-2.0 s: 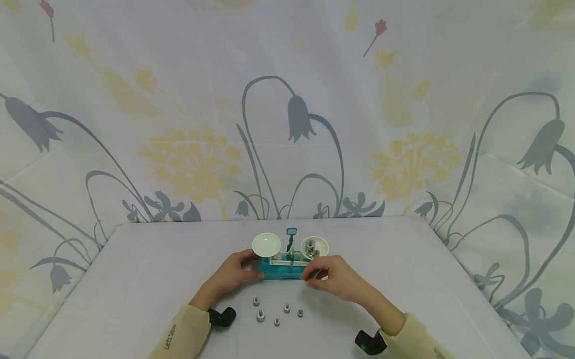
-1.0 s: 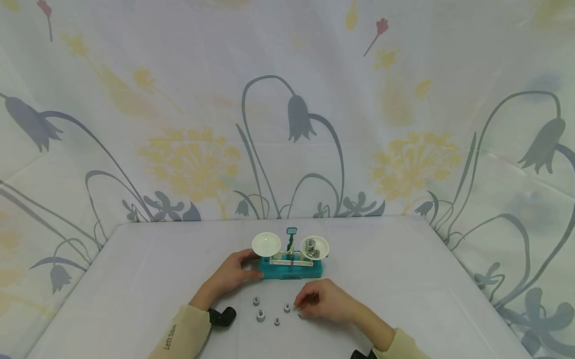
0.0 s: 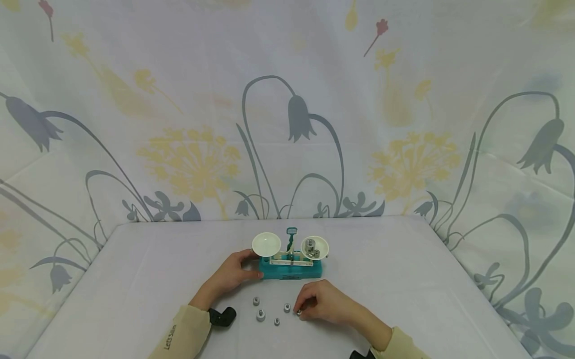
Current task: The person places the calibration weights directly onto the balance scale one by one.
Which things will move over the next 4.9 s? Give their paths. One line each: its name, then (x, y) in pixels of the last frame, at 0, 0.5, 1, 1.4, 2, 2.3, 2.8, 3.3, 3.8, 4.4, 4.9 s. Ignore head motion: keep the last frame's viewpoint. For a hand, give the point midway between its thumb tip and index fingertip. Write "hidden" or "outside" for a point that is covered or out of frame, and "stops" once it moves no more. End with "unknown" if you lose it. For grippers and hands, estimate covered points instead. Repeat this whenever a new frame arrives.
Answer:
small silver calibration weight: (298, 313) (299, 312) (299, 310) (301, 305) (304, 296) (308, 286) (316, 273) (320, 262) (321, 254) (321, 249) (318, 249)
right hand: (299, 313) (298, 312) (300, 308) (303, 305) (307, 295) (312, 287) (318, 274) (321, 262) (323, 256) (323, 249) (322, 247)

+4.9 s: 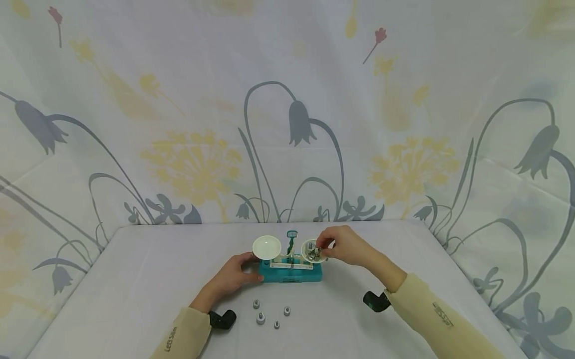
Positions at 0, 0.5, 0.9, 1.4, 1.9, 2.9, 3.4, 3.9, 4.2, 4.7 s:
right hand: (321, 250) (321, 252) (321, 252) (325, 247) (332, 250) (326, 259) (320, 264) stops

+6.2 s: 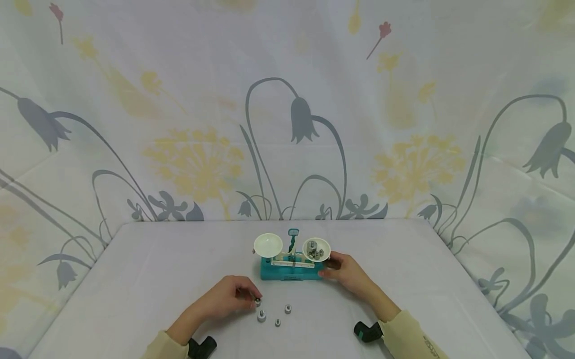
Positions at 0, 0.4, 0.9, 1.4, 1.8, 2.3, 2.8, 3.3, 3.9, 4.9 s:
small silver calibration weight: (257, 301) (257, 301) (256, 301) (256, 299) (256, 300) (257, 297) (256, 290) (257, 276) (258, 261) (267, 243)
left hand: (262, 300) (263, 301) (263, 301) (262, 300) (263, 301) (262, 296) (260, 290) (262, 278) (264, 263) (271, 245)

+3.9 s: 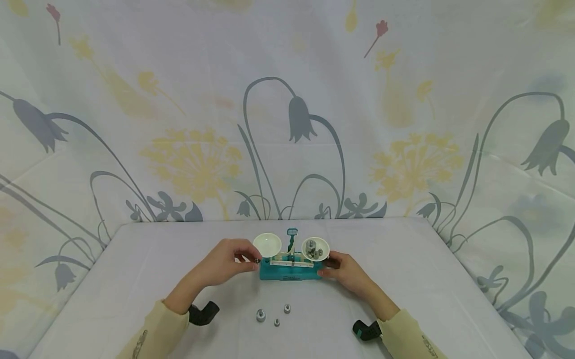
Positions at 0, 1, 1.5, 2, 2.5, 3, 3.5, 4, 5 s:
small silver calibration weight: (257, 261) (266, 243) (269, 240) (273, 239) (276, 240) (276, 241) (274, 242) stops
left hand: (263, 263) (270, 244) (274, 240) (278, 239) (280, 242) (280, 241) (278, 241) (273, 243) (265, 268)

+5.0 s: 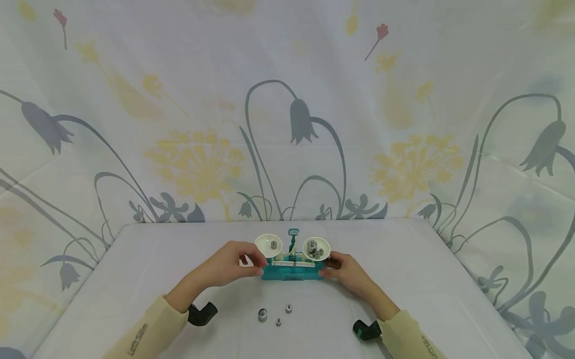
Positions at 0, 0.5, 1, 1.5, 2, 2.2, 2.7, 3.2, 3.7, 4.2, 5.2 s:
larger silver calibration weight: (262, 315) (262, 315) (262, 315) (262, 315) (263, 314) (263, 314) (264, 314) (263, 310) (260, 304) (258, 294) (252, 278)
left hand: (267, 268) (265, 285) (266, 296) (269, 309) (269, 315) (268, 314) (268, 314) (268, 310) (267, 304) (265, 295) (259, 280)

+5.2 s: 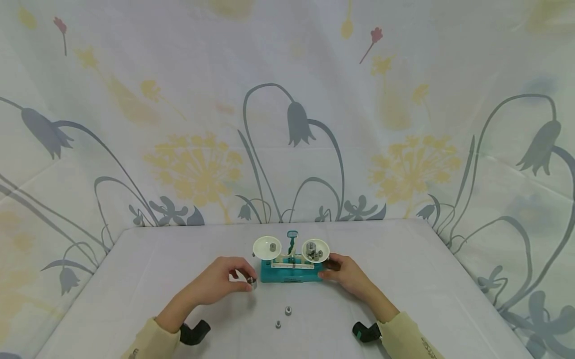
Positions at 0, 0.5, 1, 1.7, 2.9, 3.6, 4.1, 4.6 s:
larger silver calibration weight: (251, 280) (251, 268) (254, 256) (259, 247) (266, 247) stops
left hand: (258, 282) (258, 269) (262, 256) (266, 248) (272, 249) (271, 251) (267, 250) (256, 260)

